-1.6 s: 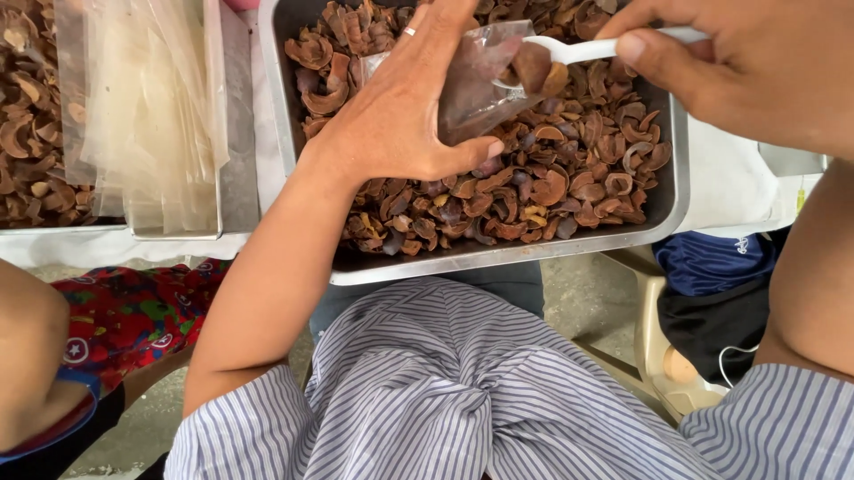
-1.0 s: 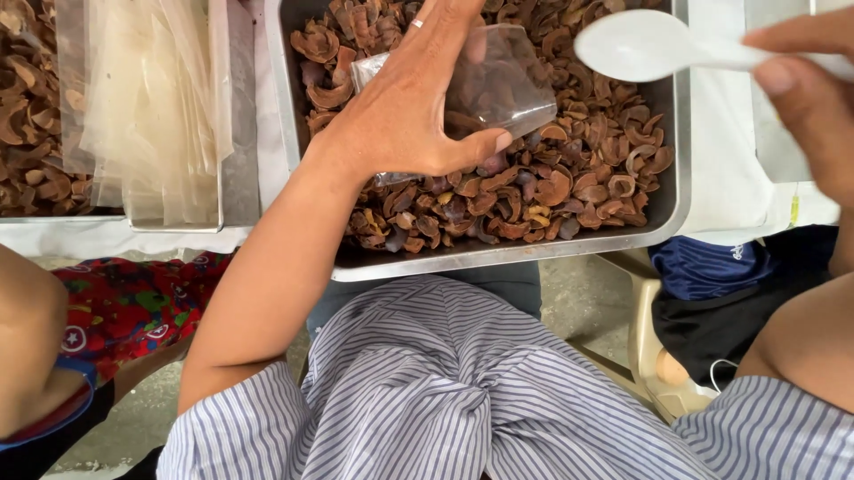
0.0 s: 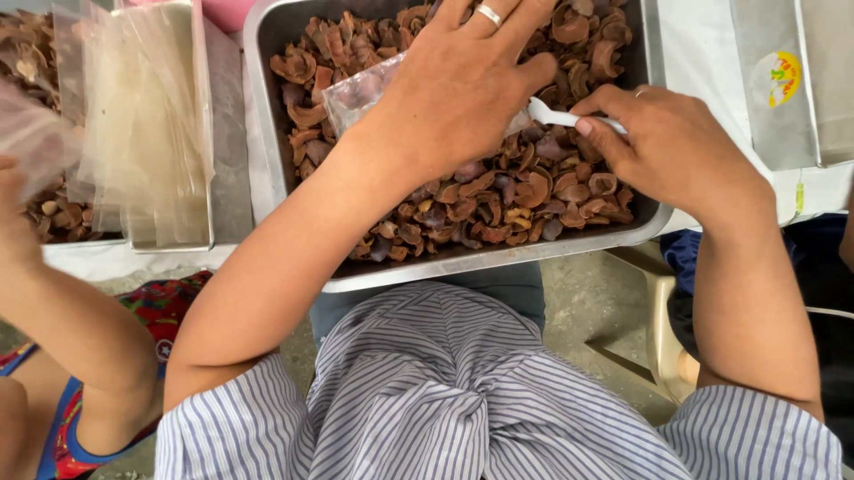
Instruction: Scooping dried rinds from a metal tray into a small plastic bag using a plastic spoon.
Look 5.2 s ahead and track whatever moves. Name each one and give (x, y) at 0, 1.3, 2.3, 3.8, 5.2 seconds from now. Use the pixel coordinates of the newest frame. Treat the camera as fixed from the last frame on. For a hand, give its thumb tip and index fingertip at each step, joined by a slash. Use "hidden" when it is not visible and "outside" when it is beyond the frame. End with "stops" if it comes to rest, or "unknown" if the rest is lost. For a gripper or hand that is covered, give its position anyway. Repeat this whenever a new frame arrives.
white plastic spoon: (563, 119) (518, 73) (508, 156) (576, 125) (526, 74)
small clear plastic bag: (400, 96) (424, 113) (427, 108) (465, 107) (446, 111)
left hand: (510, 69)/(525, 67) (436, 87)/(430, 100) (419, 82)/(422, 105) (441, 96)/(447, 117) (435, 93)/(432, 108)
right hand: (583, 130)/(580, 111) (567, 66)/(600, 69) (521, 162)/(525, 157) (589, 130)/(601, 121) (547, 70)/(637, 85)

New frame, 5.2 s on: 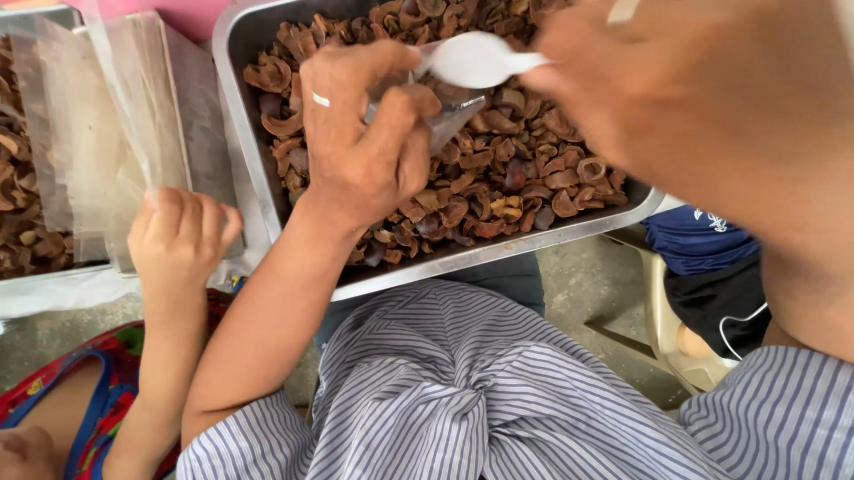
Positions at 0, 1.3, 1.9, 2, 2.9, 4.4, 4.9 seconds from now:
white plastic spoon: (504, 61) (639, 74) (629, 61) (646, 107) (553, 113) (509, 92) (569, 51)
small clear plastic bag: (424, 107) (486, 59) (488, 66) (489, 69) (470, 71) (456, 64) (395, 56)
left hand: (412, 90)/(410, 105) (445, 38)/(460, 59) (465, 55)/(483, 79) (461, 58)/(481, 74) (426, 59)/(456, 75) (407, 60)/(443, 72) (318, 50)/(361, 58)
right hand: (526, 56)/(619, 65) (670, 73)/(674, 69) (646, 70)/(691, 51) (670, 104)/(704, 104) (570, 119)/(568, 118) (517, 98)/(532, 86) (599, 61)/(599, 51)

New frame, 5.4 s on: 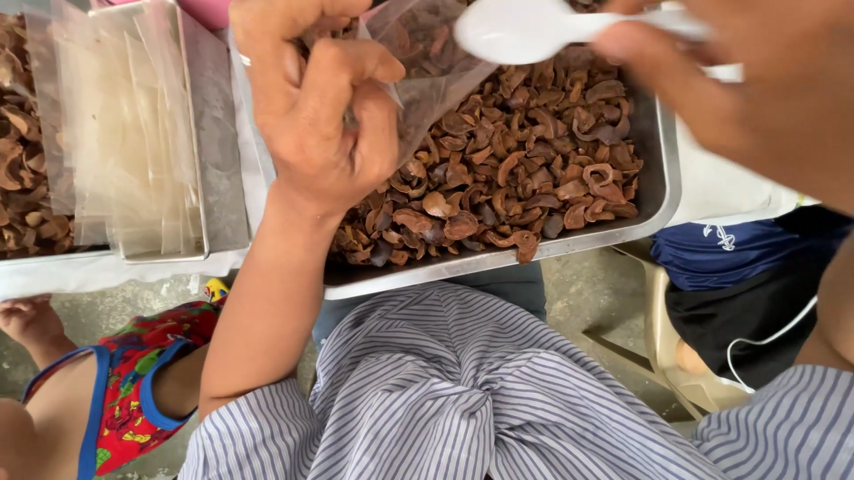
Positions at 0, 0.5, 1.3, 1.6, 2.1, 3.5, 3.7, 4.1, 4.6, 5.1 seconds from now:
white plastic spoon: (571, 28) (530, 97) (521, 125) (599, 84) (575, 42) (515, 149) (533, 140) (538, 40) (666, 39) (563, 113)
small clear plastic bag: (414, 69) (403, 72) (394, 72) (413, 77) (432, 90) (424, 82) (421, 83) (420, 98) (418, 87) (414, 81)
left hand: (339, 60)/(383, 64) (323, 56)/(369, 68) (316, 53)/(356, 62) (342, 75)/(375, 87) (395, 81)/(417, 97) (359, 79)/(397, 92) (355, 79)/(393, 93) (370, 83)/(403, 95) (362, 77)/(398, 91) (354, 78)/(393, 91)
right hand: (605, 43)/(625, 25) (541, 104)/(566, 93) (545, 129)/(548, 122) (641, 90)/(635, 72) (612, 53)/(652, 35) (540, 155)/(533, 146) (562, 147)/(557, 139) (580, 50)/(593, 29) (688, 55)/(723, 36) (544, 121)/(548, 111)

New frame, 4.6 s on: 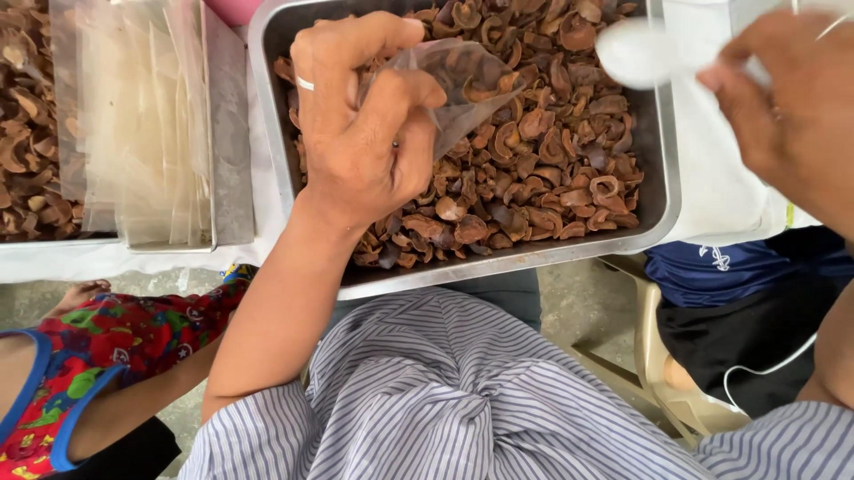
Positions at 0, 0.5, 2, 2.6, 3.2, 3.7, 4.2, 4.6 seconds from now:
white plastic spoon: (674, 60) (570, 126) (593, 129) (530, 145) (604, 64) (647, 72) (520, 125) (523, 126)
small clear plastic bag: (443, 91) (439, 84) (444, 89) (444, 90) (442, 95) (408, 71) stops
left hand: (389, 78)/(424, 93) (380, 79)/(418, 93) (406, 74)/(441, 88) (399, 80)/(432, 92) (407, 84)/(439, 94) (334, 48)/(371, 70) stops
right hand: (694, 77)/(727, 61) (552, 132)/(556, 123) (609, 135)/(616, 132) (538, 151)/(535, 143) (625, 71)/(634, 65) (663, 85)/(687, 77) (521, 132)/(526, 124) (527, 134)/(526, 129)

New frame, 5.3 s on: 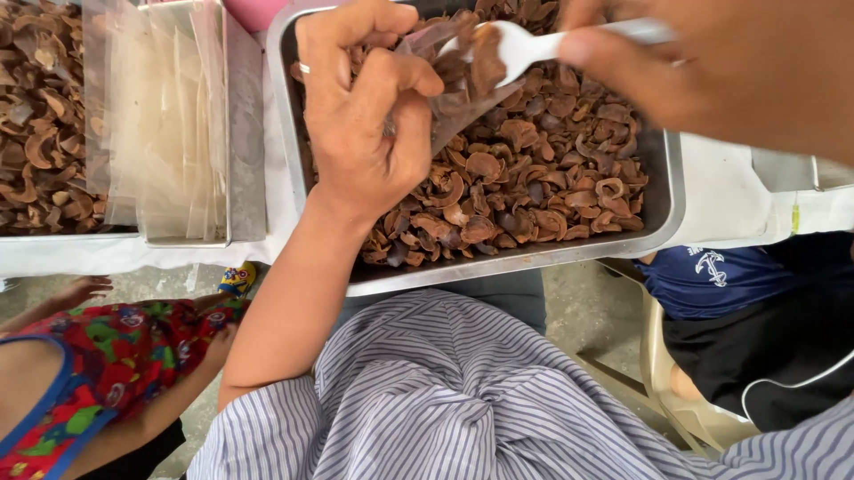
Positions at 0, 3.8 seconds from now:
left hand: (389, 72)/(425, 85) (112, 94)/(142, 90)

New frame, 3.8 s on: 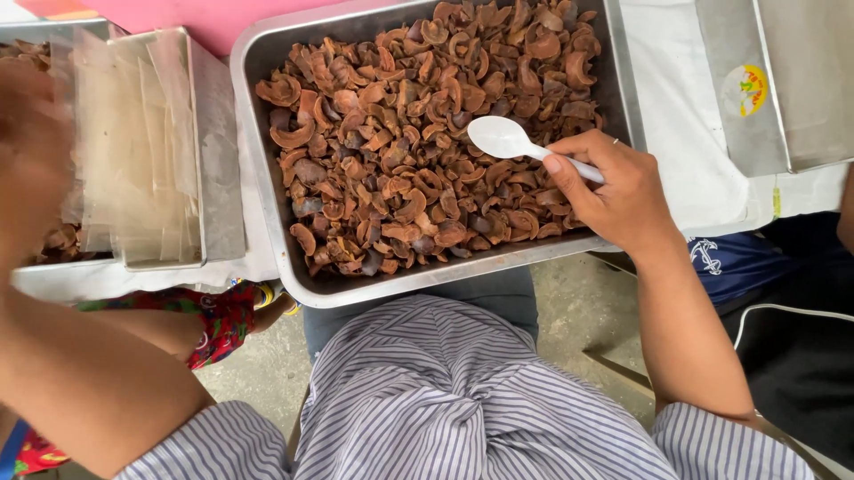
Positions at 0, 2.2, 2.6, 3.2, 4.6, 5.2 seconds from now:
white plastic spoon: (530, 149) (530, 143) (613, 93) (636, 38) (576, 42) (560, 48)
small clear plastic bag: hidden (57, 104) (264, 112) (465, 45) (466, 112) (464, 116)
left hand: (92, 126)/(121, 120) outside/(24, 181) (53, 36)/(114, 92) (384, 97)/(269, 10) (518, 171)/(521, 42) (547, 198)/(508, 31)
right hand: (550, 164)/(553, 157) (551, 161)/(556, 150) (580, 134)/(602, 113) (573, 48)/(572, 71) (498, 100)/(511, 67) (483, 106)/(502, 59)

